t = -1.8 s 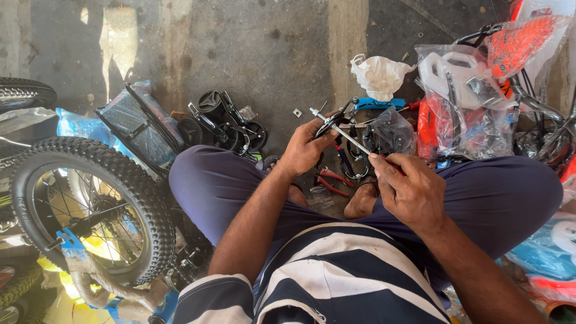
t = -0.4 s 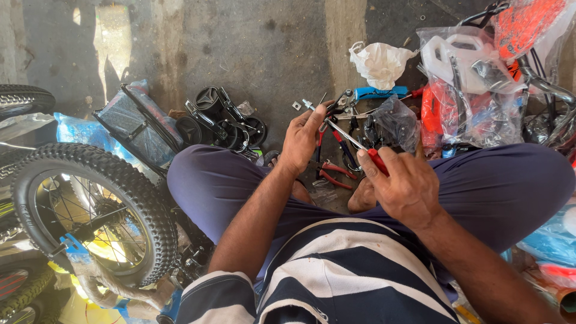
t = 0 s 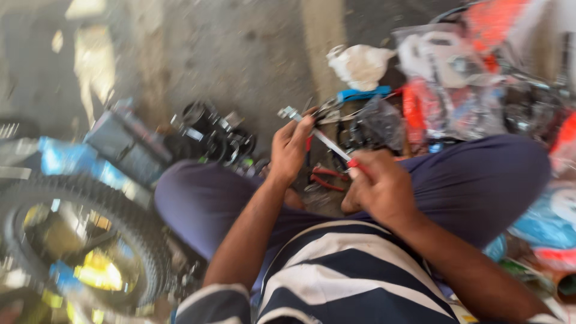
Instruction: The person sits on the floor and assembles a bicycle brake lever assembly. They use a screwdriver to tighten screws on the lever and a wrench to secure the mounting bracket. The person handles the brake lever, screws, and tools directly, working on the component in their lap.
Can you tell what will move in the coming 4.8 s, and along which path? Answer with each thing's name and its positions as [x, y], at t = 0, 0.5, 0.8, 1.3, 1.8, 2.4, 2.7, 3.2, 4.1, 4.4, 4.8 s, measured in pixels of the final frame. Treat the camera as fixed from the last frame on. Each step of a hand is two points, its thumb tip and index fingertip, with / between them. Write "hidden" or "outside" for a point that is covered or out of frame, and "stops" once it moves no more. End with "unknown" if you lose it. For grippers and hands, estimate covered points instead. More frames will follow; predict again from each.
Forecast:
black brake caliper: [313, 115] [318, 115] [319, 115] [313, 109] [294, 104] [310, 105] [314, 118] [298, 111] [305, 116] [321, 127] [327, 136]
red-handled screwdriver: [342, 155] [346, 154] [346, 159] [341, 157] [309, 161] stops
small silver wrench: hidden hidden hidden hidden [312, 186] [312, 186] [312, 186] [312, 186] [316, 183] [346, 114] [328, 128]
left hand: [307, 119]/[316, 112] [308, 119]/[314, 117] [309, 118]/[317, 120] [299, 112]/[300, 135] [267, 104]/[281, 113] [292, 120]/[296, 111] [305, 123]/[303, 98] [314, 118]/[307, 107] [321, 132]/[311, 109] [336, 144]/[324, 117] [332, 153]/[330, 121]
right hand: [357, 170]/[357, 154] [351, 174]/[351, 158] [349, 171]/[351, 157] [347, 172]/[349, 151] [332, 124]/[324, 119] [326, 102]/[327, 92] [314, 130]/[310, 116] [320, 184]/[328, 178] [314, 187]/[318, 170] [352, 138]/[350, 136] [341, 140]/[341, 134]

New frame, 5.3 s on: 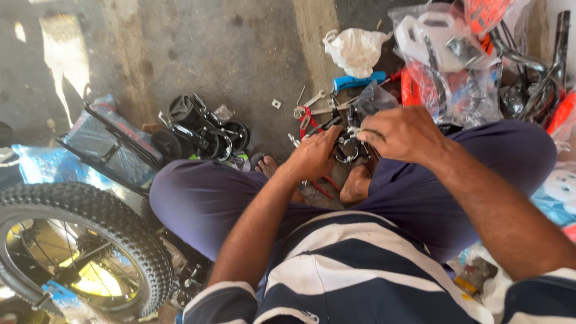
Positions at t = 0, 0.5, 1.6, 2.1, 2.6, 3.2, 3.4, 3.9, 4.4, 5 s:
black brake caliper: [337, 140] [334, 137] [325, 119] [329, 116] [325, 116] [327, 117] [335, 109] [328, 130] [336, 132] [338, 133]
small silver wrench: [358, 132] [353, 136] [336, 130] [337, 128] [336, 131] [371, 118] [360, 118] [337, 130] [359, 133] [368, 137]
left hand: [328, 155]/[339, 126] [331, 124]/[345, 120] [328, 113]/[332, 117] [331, 113]/[334, 117] [328, 113]/[331, 119] [295, 99]/[310, 102] [315, 105]/[327, 108] [322, 109]/[339, 120] [329, 112]/[345, 127] [332, 113]/[346, 129]
right hand: [362, 141]/[367, 132] [355, 135]/[351, 120] [344, 131]/[345, 131] [341, 126]/[348, 120] [338, 126]/[342, 127] [355, 127]/[350, 124] [343, 126]/[342, 125] [341, 128]/[343, 127] [345, 133]/[345, 139] [350, 135]/[353, 133]

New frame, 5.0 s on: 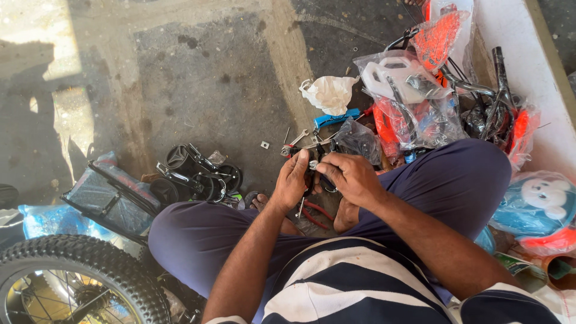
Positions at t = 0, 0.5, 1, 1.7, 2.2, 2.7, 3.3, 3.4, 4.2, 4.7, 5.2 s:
black brake caliper: [311, 167] [311, 167] [307, 164] [312, 171] [309, 165] [292, 154] [296, 157] [297, 155] [284, 155] [294, 152] [287, 154]
small silver wrench: [316, 166] [317, 166] [326, 175] [315, 172] [320, 158] [309, 148] [313, 167] [318, 171] [315, 169] stops
left hand: [302, 151]/[318, 164] [304, 151]/[319, 162] [317, 160]/[318, 179] [311, 156]/[321, 165] [299, 151]/[316, 159] [303, 152]/[311, 152] [302, 152]/[305, 155] [301, 149]/[304, 153] [310, 158]/[311, 160] [299, 147]/[303, 151] [307, 155]/[308, 157]
right hand: [318, 167]/[322, 166] [320, 169]/[323, 166] [334, 179]/[335, 177] [320, 176]/[311, 155] [314, 168]/[319, 156] [321, 156]/[320, 158] [318, 172]/[320, 171] [315, 178]/[318, 184] [320, 171]/[330, 166] [316, 166]/[327, 167] [313, 171]/[327, 165]

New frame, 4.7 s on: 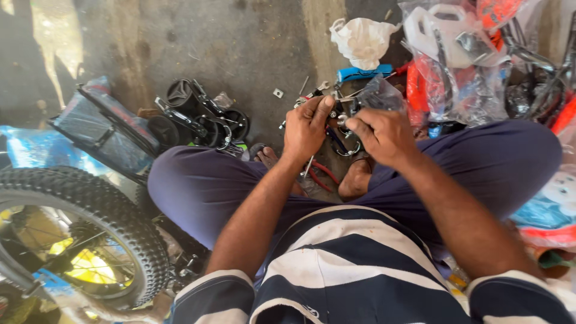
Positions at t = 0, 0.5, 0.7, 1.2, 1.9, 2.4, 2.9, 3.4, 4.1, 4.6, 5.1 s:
black brake caliper: [324, 103] [314, 104] [314, 105] [307, 108] [332, 126] [348, 125] [333, 101] [309, 100] [273, 77] [286, 75] [296, 81]
red-handled screwdriver: [309, 166] [309, 166] [309, 166] [309, 166] [309, 166] [309, 166] [309, 166] [309, 166] [305, 148] [334, 89] [303, 107]
small silver wrench: [345, 122] [342, 124] [342, 124] [341, 130] [351, 137] [345, 103] [342, 98] [340, 93] [292, 123] [261, 143] [261, 143]
left hand: [332, 98]/[334, 104] [339, 109]/[338, 111] [341, 111]/[340, 114] [339, 112]/[335, 114] [340, 120]/[338, 127] [361, 153]/[354, 143] [350, 140]/[337, 111] [310, 109]/[297, 97] [288, 84]/[275, 90] [301, 83]/[290, 83] [310, 90]/[297, 86]
right hand: [348, 123]/[358, 126] [342, 128]/[359, 123] [345, 128]/[363, 124] [340, 134]/[356, 136] [337, 147]/[363, 142] [357, 101]/[341, 110] [354, 105]/[345, 100] [330, 96]/[323, 107] [312, 145]/[312, 143] [355, 114]/[359, 101] [336, 128]/[336, 113]

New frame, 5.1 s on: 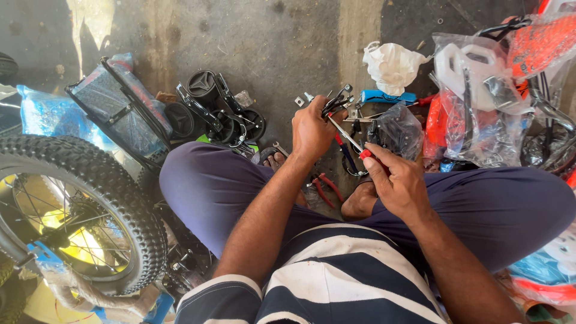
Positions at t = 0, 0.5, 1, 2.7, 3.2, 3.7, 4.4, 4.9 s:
black brake caliper: [334, 103] [339, 110] [270, 104] [254, 108] stops
red-handled screwdriver: [359, 149] [359, 155] [351, 143] [300, 189] [306, 174] [313, 173] [319, 162] [360, 137]
left hand: [344, 113]/[331, 106] [348, 116]/[331, 115] [301, 115]/[282, 105] [361, 89]/[364, 86] outside outside [405, 280]/[415, 277] [313, 167]/[314, 163]
right hand: [367, 159]/[368, 144] [367, 162]/[358, 156] [353, 153]/[358, 143] [308, 199]/[313, 191] [313, 183]/[317, 176] [322, 183]/[325, 174] [331, 172]/[333, 167] [356, 148]/[366, 143]

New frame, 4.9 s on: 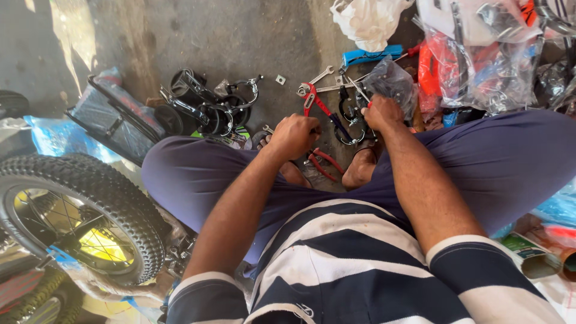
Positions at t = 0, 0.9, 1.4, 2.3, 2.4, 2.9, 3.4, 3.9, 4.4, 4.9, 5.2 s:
red-handled screwdriver: [365, 99] [361, 90] [374, 69] [383, 75] [383, 81] [398, 75] [360, 92] [388, 60] [374, 66] [382, 68] [388, 60]
black brake caliper: [351, 129] [352, 121] [339, 98] [331, 90] [335, 78] [327, 93] [315, 91] [345, 93] [345, 107] [334, 99] [317, 89]
left hand: [315, 137]/[316, 133] [322, 138]/[319, 118] [335, 135]/[330, 112] [298, 73]/[320, 76] [293, 73]/[319, 68] [331, 86]/[333, 87] [326, 86]/[337, 71] [347, 112]/[342, 84] [351, 128]/[344, 96] [339, 107]/[329, 80] [328, 94]/[316, 82]
right hand: [363, 111]/[373, 104] [359, 99]/[367, 95] [359, 80]/[364, 78] [367, 71]/[363, 71] [375, 69]/[368, 72] [375, 77]/[376, 73] [344, 96]/[341, 88] [384, 69]/[385, 61] [371, 74]/[384, 79] [359, 73]/[366, 77] [364, 76]/[370, 51]

